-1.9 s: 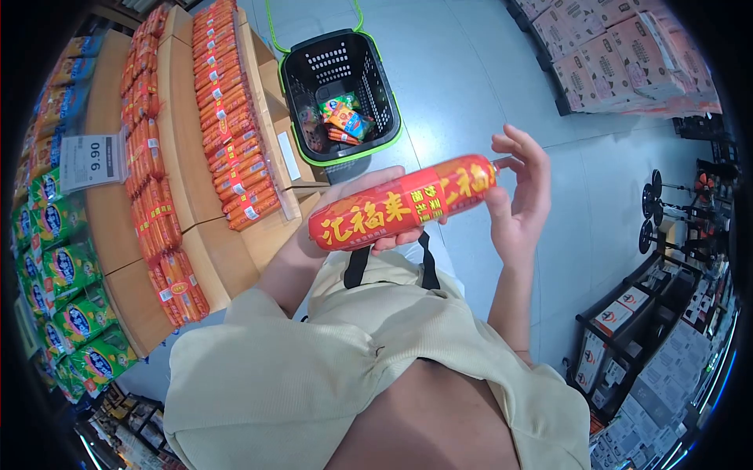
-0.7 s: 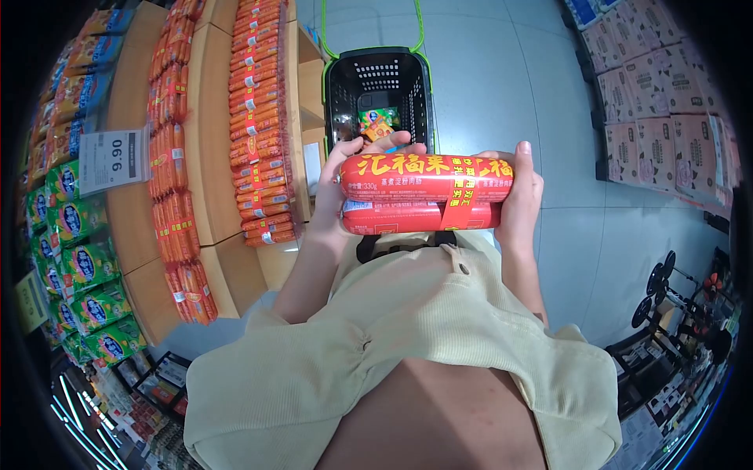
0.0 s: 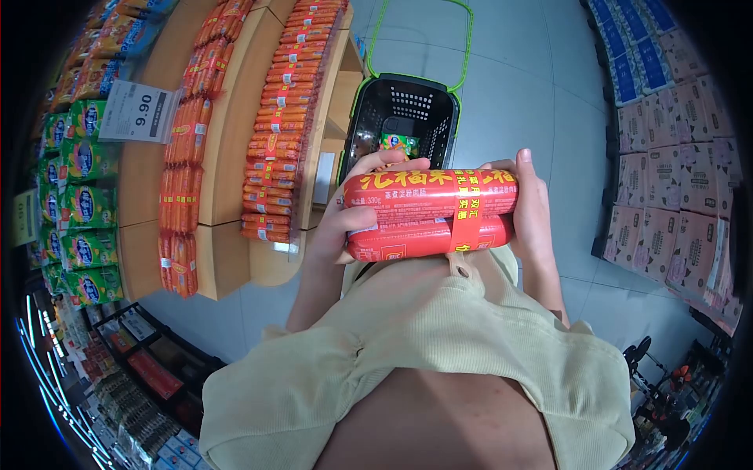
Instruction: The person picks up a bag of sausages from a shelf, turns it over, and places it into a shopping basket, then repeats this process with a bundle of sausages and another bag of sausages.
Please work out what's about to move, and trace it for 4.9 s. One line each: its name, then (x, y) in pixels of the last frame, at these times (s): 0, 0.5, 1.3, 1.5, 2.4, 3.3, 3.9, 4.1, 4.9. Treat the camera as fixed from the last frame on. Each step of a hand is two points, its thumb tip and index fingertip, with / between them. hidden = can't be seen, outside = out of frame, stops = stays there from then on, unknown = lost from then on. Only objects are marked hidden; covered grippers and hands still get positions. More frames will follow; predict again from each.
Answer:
bundle of two large red sausages: (429, 213) (454, 207) (449, 194) (451, 192) (463, 206) (461, 225) (463, 228) (463, 230) (471, 244)
left hand: (372, 212)/(401, 152) (410, 216)/(415, 138) (391, 179)/(416, 142) (392, 173)/(416, 137) (401, 175)/(421, 152) (397, 216)/(430, 182) (415, 234)/(437, 168) (420, 238)/(440, 169) (447, 258)/(470, 198)
right hand: (526, 148)/(483, 170) (549, 139)/(499, 160) (522, 144)/(512, 173) (525, 144)/(512, 169) (541, 157)/(515, 180) (544, 176)/(514, 194) (557, 184)/(522, 190) (558, 190)/(524, 190) (558, 213)/(526, 212)

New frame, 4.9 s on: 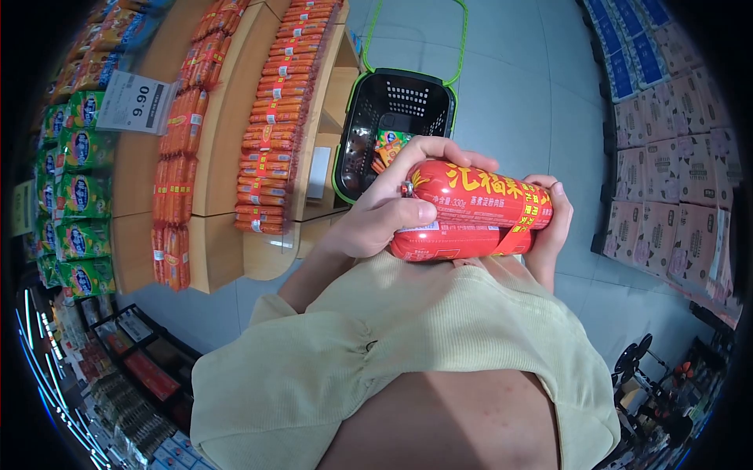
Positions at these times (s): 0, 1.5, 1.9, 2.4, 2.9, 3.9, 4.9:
bundle of two large red sausages: (468, 211) (481, 208) (482, 210) (483, 206) (484, 201) (476, 180) (514, 177)
left hand: (442, 209)/(464, 155) (465, 211)/(482, 159) (469, 214)/(479, 162) (453, 209)/(462, 166) (434, 171)/(438, 161) (433, 167)/(430, 150) (507, 196)/(503, 135)
right hand: (558, 183)/(525, 185) (560, 181)/(528, 184) (559, 185)/(527, 188) (576, 193)/(542, 190) (598, 178)/(541, 162) (517, 189)/(503, 154) (513, 196)/(522, 166)

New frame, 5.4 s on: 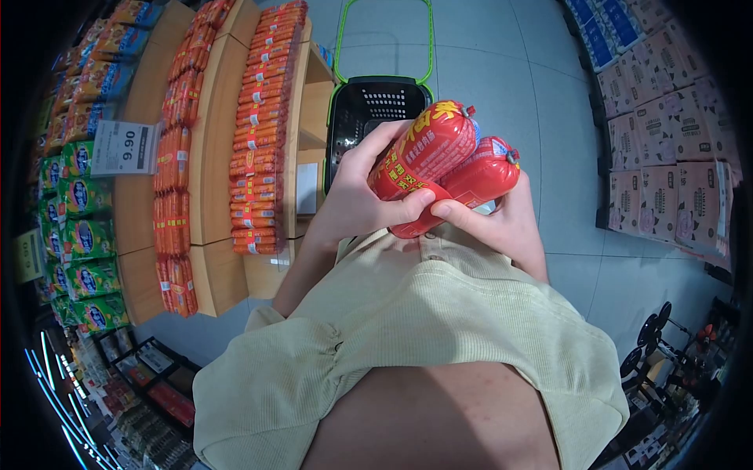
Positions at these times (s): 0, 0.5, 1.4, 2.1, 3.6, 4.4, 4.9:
bundle of two large red sausages: (442, 170) (436, 184) (448, 179) (448, 191) (392, 202) (428, 181) (458, 166)
left hand: (428, 194)/(421, 128) (427, 216)/(419, 141) (437, 203)/(432, 137) (437, 215)/(432, 148) (384, 222)/(382, 157) (409, 193)/(419, 139) (438, 176)/(447, 125)
right hand: (438, 209)/(449, 171) (430, 228)/(453, 185) (444, 206)/(470, 159) (444, 217)/(469, 172) (389, 223)/(416, 183) (430, 192)/(450, 166) (462, 177)/(477, 156)

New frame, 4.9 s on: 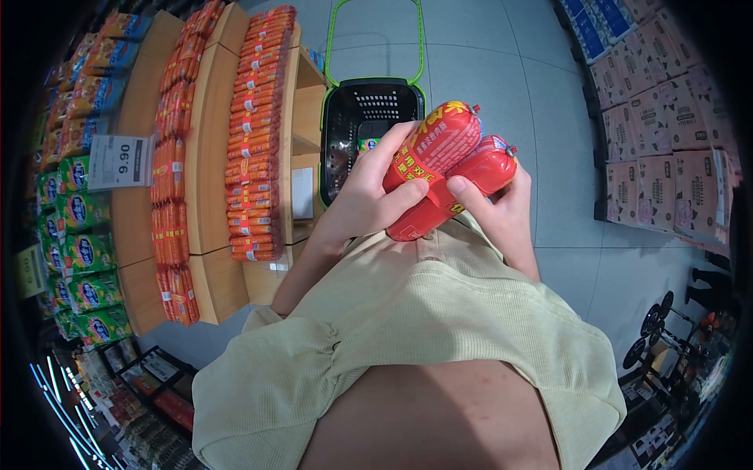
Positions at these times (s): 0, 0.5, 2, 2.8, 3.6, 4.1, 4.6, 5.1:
bundle of two large red sausages: (445, 170) (461, 163) (471, 120) (384, 121) (337, 156) (322, 177) stops
left hand: (425, 181)/(433, 129) (455, 168)/(449, 122) (490, 113)/(444, 102) (387, 103)/(366, 101) (338, 146)/(339, 125) (320, 183)/(335, 140) stops

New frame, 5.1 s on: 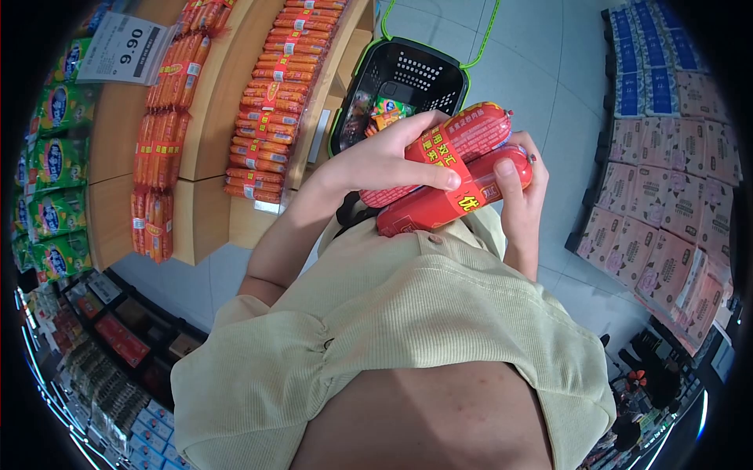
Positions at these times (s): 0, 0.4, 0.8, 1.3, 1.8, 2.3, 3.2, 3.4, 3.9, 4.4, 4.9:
bundle of two large red sausages: (452, 173) (453, 151) (512, 107) (548, 101) (551, 126) (548, 154) (517, 168) (506, 170) (491, 179) (488, 187) (503, 173)
left hand: (459, 180)/(463, 132) (467, 156)/(460, 110) (536, 144)/(495, 59) (568, 126)/(521, 64) (579, 150)/(527, 84) (572, 180)/(527, 106) (546, 200)/(490, 121) (537, 208)/(477, 125) (520, 214)/(464, 129) (517, 223)/(460, 134) (531, 204)/(473, 122)
right hand: (496, 158)/(497, 148) (498, 128)/(495, 125) (548, 86)/(531, 89) (583, 68)/(537, 42) (573, 87)/(553, 69) (572, 110)/(555, 88) (544, 119)/(520, 95) (535, 122)/(509, 95) (525, 131)/(497, 101) (523, 138)/(496, 109) (533, 122)/(507, 97)

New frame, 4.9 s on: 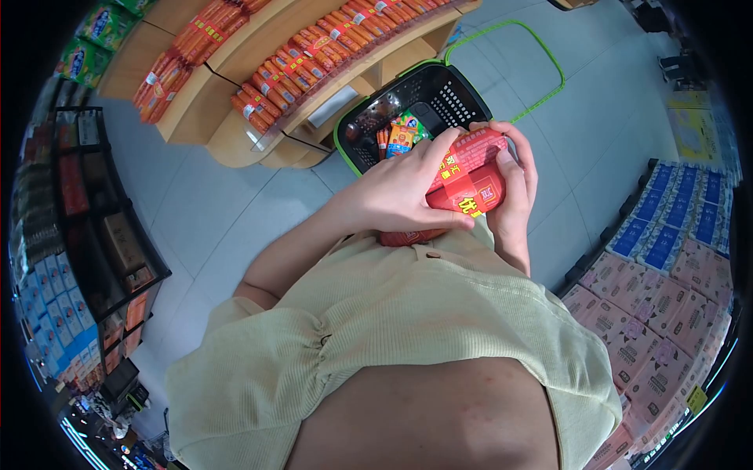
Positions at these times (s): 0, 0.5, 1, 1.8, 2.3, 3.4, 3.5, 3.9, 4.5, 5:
bundle of two large red sausages: (454, 184) (521, 162) (544, 154) (498, 157) (428, 181) (390, 142) (387, 140) (384, 139) stops
left hand: (467, 225)/(452, 129) (549, 193)/(518, 121) (578, 174)/(533, 117) (524, 141)/(486, 119) (432, 181)/(417, 162) (391, 143)/(388, 145) (388, 143)/(383, 143) (382, 150)/(375, 138) (383, 165)/(382, 164) (381, 181)/(381, 178)
right hand: (506, 152)/(494, 123) (563, 132)/(551, 112) (569, 123)/(561, 106) (522, 116)/(511, 114) (438, 156)/(433, 161) (394, 146)/(400, 142) (392, 148)/(397, 141) (388, 164)/(385, 161) (392, 174)/(393, 175) (392, 186)/(393, 186)

